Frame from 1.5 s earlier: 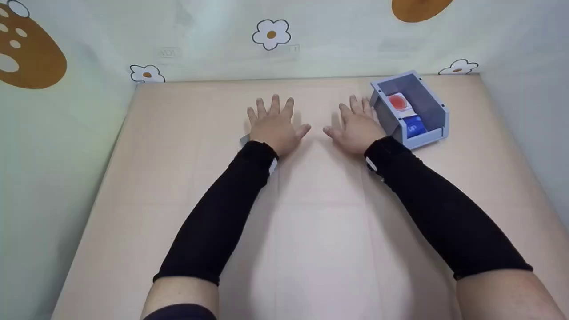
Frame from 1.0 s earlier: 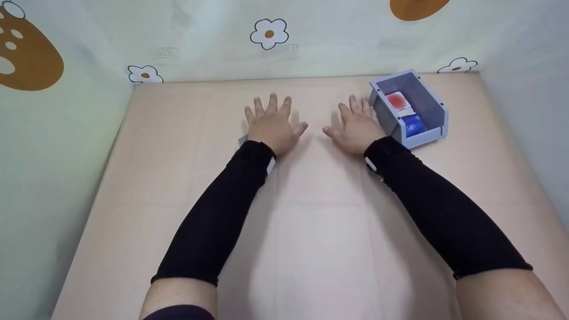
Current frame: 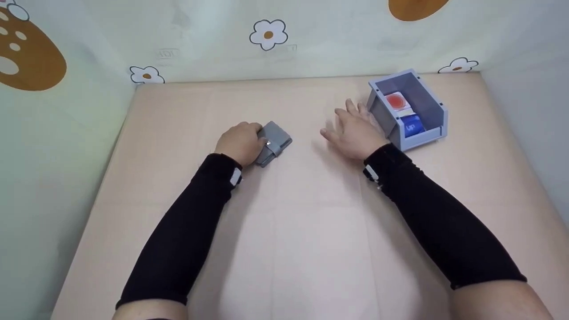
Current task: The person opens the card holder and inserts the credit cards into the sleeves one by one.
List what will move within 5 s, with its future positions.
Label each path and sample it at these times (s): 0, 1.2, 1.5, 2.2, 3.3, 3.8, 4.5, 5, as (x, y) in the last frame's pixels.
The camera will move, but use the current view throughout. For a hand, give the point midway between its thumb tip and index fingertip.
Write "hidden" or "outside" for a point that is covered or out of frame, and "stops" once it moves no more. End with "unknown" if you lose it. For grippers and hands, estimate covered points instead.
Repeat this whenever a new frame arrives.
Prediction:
gray card holder: (271, 144) (304, 163) (305, 163) (309, 167) (312, 167) (312, 165) (311, 167) (297, 165)
left hand: (259, 137) (294, 159) (293, 159) (306, 175) (310, 179) (308, 179) (297, 165) (273, 163)
right hand: (326, 123) (306, 158) (303, 159) (306, 167) (316, 168) (328, 164) (324, 162) (321, 165)

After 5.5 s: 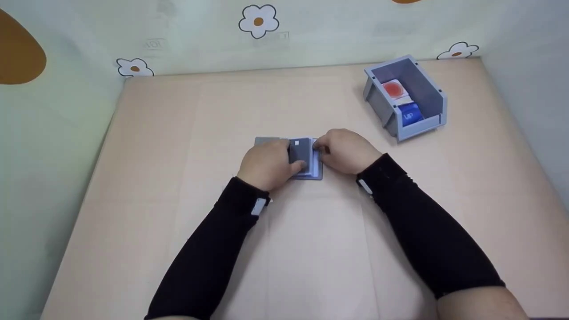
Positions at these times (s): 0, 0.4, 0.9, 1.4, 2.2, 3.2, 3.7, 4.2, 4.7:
left hand: (292, 161) (298, 156) (281, 161) (263, 143) (269, 154) (272, 142) stops
right hand: (314, 154) (309, 150) (311, 161) (307, 164) (321, 145) (401, 111) (401, 108) (400, 110) (401, 102)

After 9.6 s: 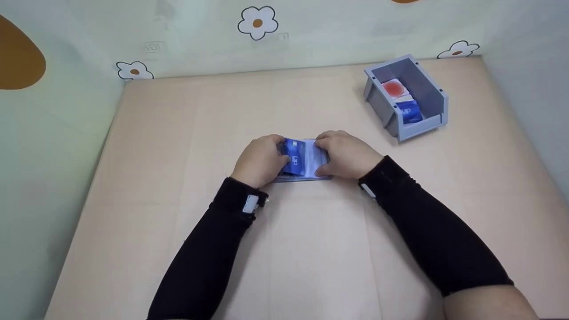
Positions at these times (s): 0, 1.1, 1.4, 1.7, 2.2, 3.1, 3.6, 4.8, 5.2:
blue credit card: (293, 157) (304, 158) (307, 159) (308, 159) (309, 159) (305, 152) (298, 148) (281, 160) (283, 159)
left hand: (283, 150) (291, 153) (296, 157) (303, 164) (302, 164) (304, 161) (299, 149) (271, 153) (268, 156)
right hand: (312, 161) (311, 162) (311, 160) (311, 159) (317, 153) (312, 147) (312, 152) stops

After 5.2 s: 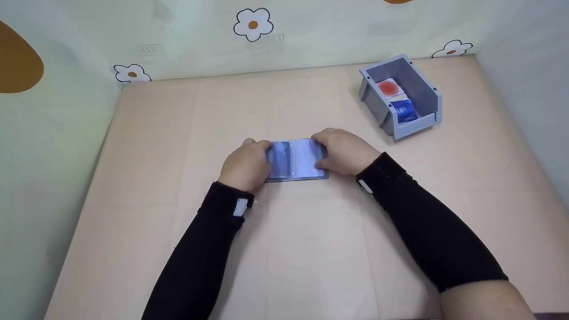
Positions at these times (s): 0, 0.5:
right hand: (311, 155) (315, 138)

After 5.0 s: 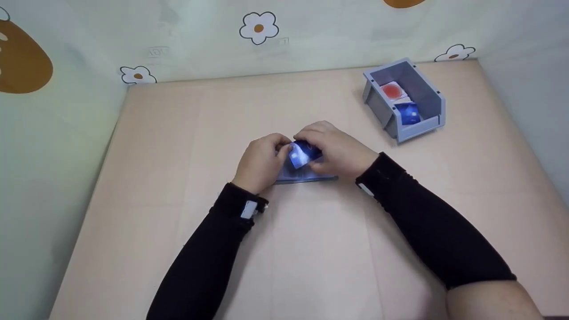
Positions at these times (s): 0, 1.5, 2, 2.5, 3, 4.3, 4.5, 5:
blue credit card: hidden (313, 150) (310, 154) (310, 156) (306, 157) (295, 158) (293, 159) (288, 160)

